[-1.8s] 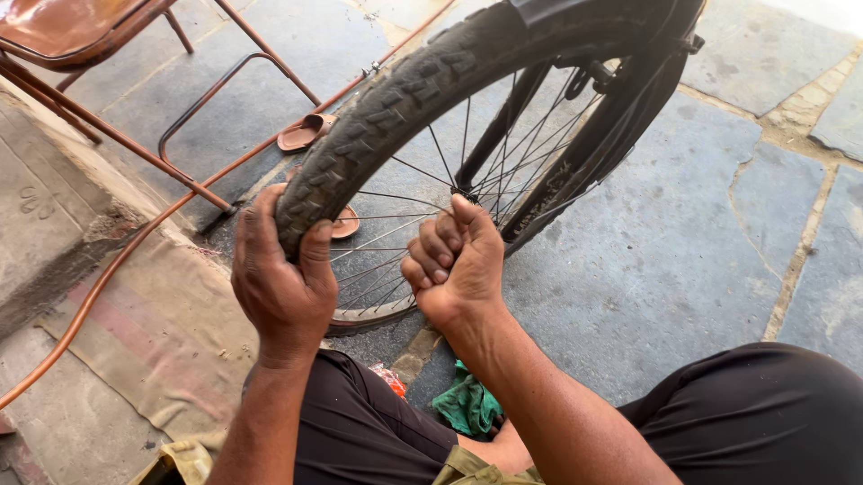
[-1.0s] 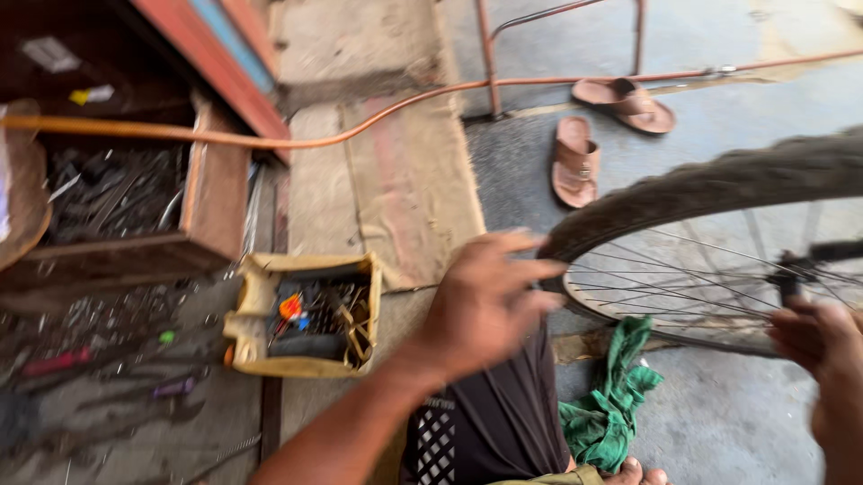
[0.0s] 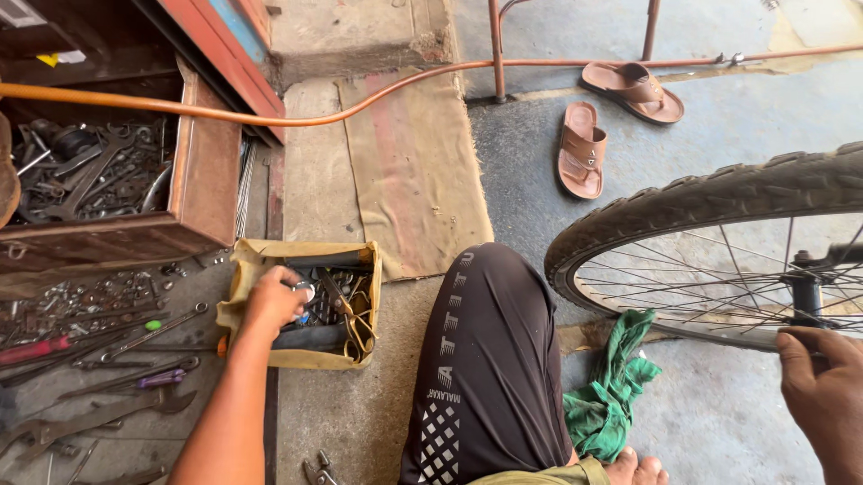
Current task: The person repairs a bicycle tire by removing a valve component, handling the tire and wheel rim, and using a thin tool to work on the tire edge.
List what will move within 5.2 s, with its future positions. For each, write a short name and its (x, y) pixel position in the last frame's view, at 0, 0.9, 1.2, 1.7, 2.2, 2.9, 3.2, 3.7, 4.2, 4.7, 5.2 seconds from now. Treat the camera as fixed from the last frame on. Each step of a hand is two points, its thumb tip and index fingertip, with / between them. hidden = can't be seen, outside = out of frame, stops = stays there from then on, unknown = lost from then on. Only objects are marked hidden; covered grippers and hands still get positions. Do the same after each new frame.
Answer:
bicycle front wheel with black knobby tire: (748, 249) (773, 247) outside outside (856, 257) outside (861, 248) (836, 243) (836, 243) (847, 247) (861, 252)
round silver spoke wrench: (305, 290) (296, 267) (553, 293) (747, 334) outside (836, 236) (825, 206) (833, 201) (816, 204) stops
left hand: (308, 294)/(299, 283) (294, 271)/(293, 251) (540, 290)/(537, 262) (737, 335)/(734, 296) (793, 272)/(799, 228) (778, 292)/(776, 274) (718, 290)/(725, 265) (679, 284)/(688, 255) (685, 277)/(684, 257) (722, 273)/(722, 262) (718, 275)/(730, 262)
right hand: (788, 339)/(790, 341) (792, 335)/(801, 342) (675, 334)/(685, 302) (765, 350)/(755, 342) (843, 301)/outside (801, 246)/(835, 239) (792, 219)/(817, 216) (788, 202)/(822, 211) (807, 206)/(812, 204) (820, 196)/(780, 187) (836, 197)/(794, 190)

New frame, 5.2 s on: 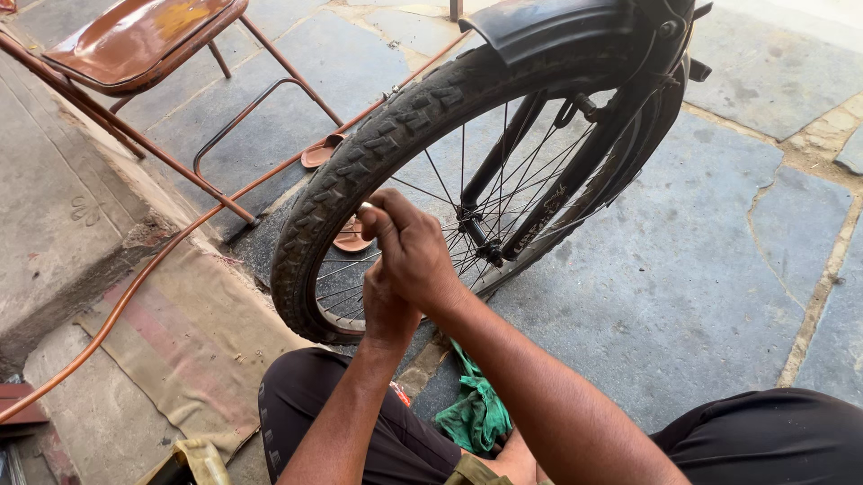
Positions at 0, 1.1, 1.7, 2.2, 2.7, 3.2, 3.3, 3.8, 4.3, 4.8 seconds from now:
bicycle front wheel with black knobby tire: (458, 195) (453, 197) (452, 196) (451, 195) (452, 199) (447, 195) (450, 189) (444, 194) (447, 196) (441, 203)
left hand: (423, 263)/(416, 252) (411, 244)/(413, 242) (395, 271)/(400, 245) (396, 264)/(394, 245) (374, 277)/(366, 265) (366, 272)/(373, 269) (362, 273)/(368, 268) (354, 231)/(369, 223) (337, 257)/(349, 255) (426, 296)/(407, 273)
right hand: (362, 207)/(359, 207) (363, 198)/(347, 205) (367, 211)/(360, 218) (368, 197)/(354, 218) (369, 220)/(377, 214) (368, 207)/(359, 186) (371, 208)/(361, 189) (373, 214)/(355, 182) (360, 235)/(366, 198) (346, 237)/(366, 222)

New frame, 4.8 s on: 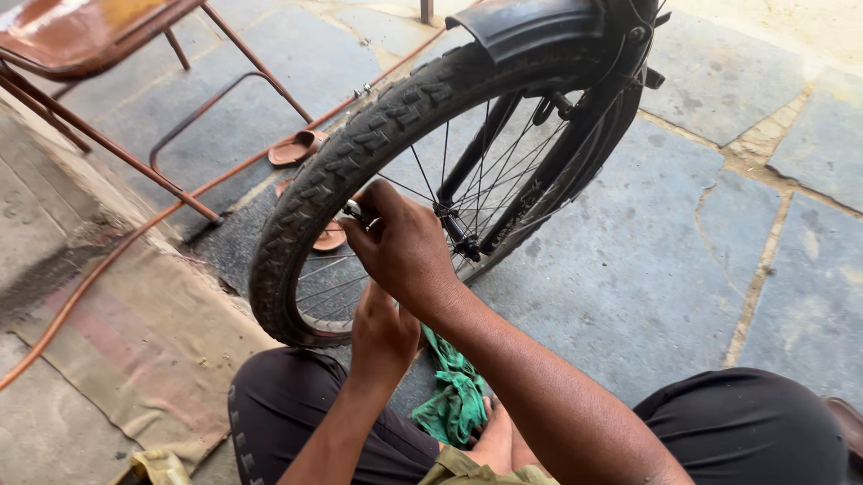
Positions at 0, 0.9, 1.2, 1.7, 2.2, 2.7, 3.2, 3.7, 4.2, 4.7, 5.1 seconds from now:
bicycle front wheel with black knobby tire: (434, 195) (434, 196) (425, 185) (427, 195) (427, 175) (430, 179) (427, 184) (431, 188) stops
round silver spoke wrench: (353, 210) (372, 203) (471, 307) (508, 318) (541, 328) stops
left hand: (417, 287)/(398, 264) (387, 264)/(384, 249) (327, 281)/(314, 260) (281, 220)/(254, 209) (277, 179)/(242, 169) (274, 182)/(238, 169) (275, 187)/(242, 180) (284, 195)/(241, 183) (281, 203)/(246, 209) (278, 214)/(248, 216) (280, 211)/(248, 217)
right hand: (343, 225)/(363, 211) (360, 220)/(376, 214) (468, 318)/(480, 310) (532, 244)/(524, 227) (524, 243)/(525, 242) (531, 244)/(525, 242) (531, 244)/(529, 238) (533, 240)/(528, 240) (535, 238)/(523, 230) (527, 240)/(528, 242) (532, 240)/(530, 242)

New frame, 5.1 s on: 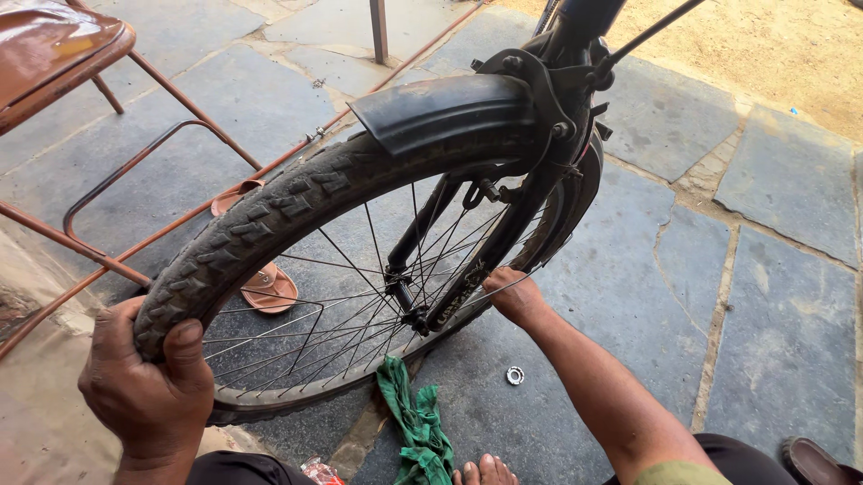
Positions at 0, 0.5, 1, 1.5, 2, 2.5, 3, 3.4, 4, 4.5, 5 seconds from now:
bicycle front wheel with black knobby tire: (378, 276) (371, 277) (380, 269) (378, 272) (374, 274) (375, 273) (374, 272) (374, 272) (374, 265) (357, 285) (330, 305)
right hand: (497, 290)/(495, 291) (492, 288)/(490, 290) (498, 290)/(495, 294) (486, 290)/(482, 286) (475, 296)/(475, 302) (478, 289)/(476, 288) (489, 294)/(480, 300) (484, 282)/(486, 286) (474, 275)/(478, 284) (531, 363)/(539, 376) (553, 364)/(572, 360)

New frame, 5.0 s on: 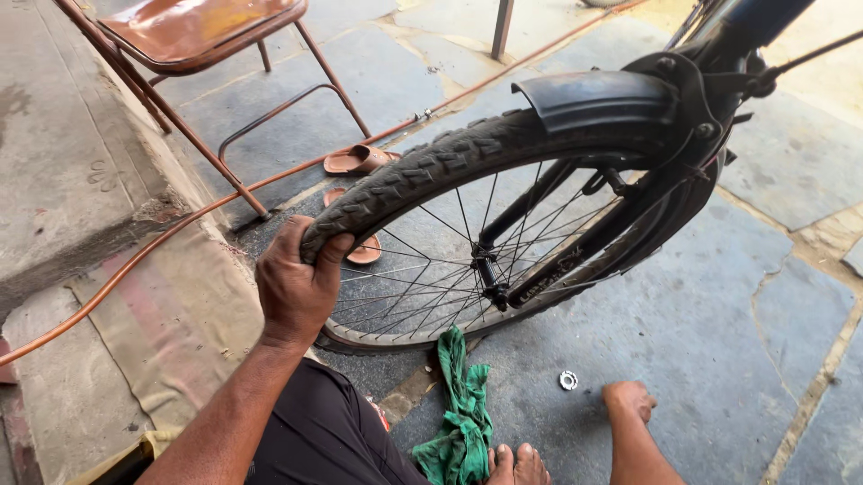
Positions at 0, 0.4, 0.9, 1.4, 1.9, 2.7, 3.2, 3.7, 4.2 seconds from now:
bicycle front wheel with black knobby tire: (483, 236) (474, 243) (413, 259) (407, 265) (408, 268) (370, 263) (388, 264) (373, 251) (377, 242)
left hand: (351, 234)/(321, 242) (356, 243)/(326, 233) (341, 266)/(316, 257) (338, 275)/(325, 266) (338, 287)/(302, 270) (332, 286)/(295, 257) (313, 281)/(306, 283) (362, 249)/(321, 213) (348, 231)/(325, 235)
right hand: (615, 384)/(636, 386) (547, 302)/(563, 285) (369, 254)/(389, 175) (372, 243)/(404, 194) (395, 228)/(391, 202) (352, 280)/(331, 206) (327, 274)/(356, 216) (384, 232)/(371, 147) (375, 210)/(382, 149)

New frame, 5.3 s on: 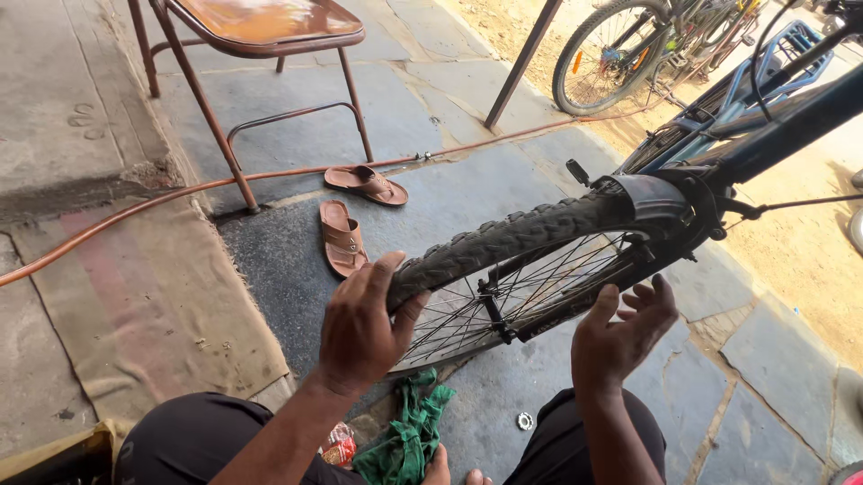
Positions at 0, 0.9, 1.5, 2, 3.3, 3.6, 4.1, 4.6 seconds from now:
bicycle front wheel with black knobby tire: (492, 283) (493, 283) (484, 303) (486, 302) (492, 285) stops
thin metal tire lever: hidden hidden hidden outside (153, 459) (478, 387) (518, 398) (475, 391)
thin metal tire lever: hidden hidden hidden hidden hidden (392, 414) (458, 476) hidden
left hand: (428, 293)/(401, 253) (423, 329)/(367, 266) outside outside outside/(224, 475) (470, 480)/(487, 458) (465, 429)/(471, 420) (474, 430)/(470, 408)
right hand: (610, 292)/(648, 281) (425, 267)/(455, 230) outside/(386, 453) outside/(394, 450) (469, 411)/(471, 401) (476, 380)/(448, 389) (522, 368)/(499, 372) (478, 372)/(465, 383)

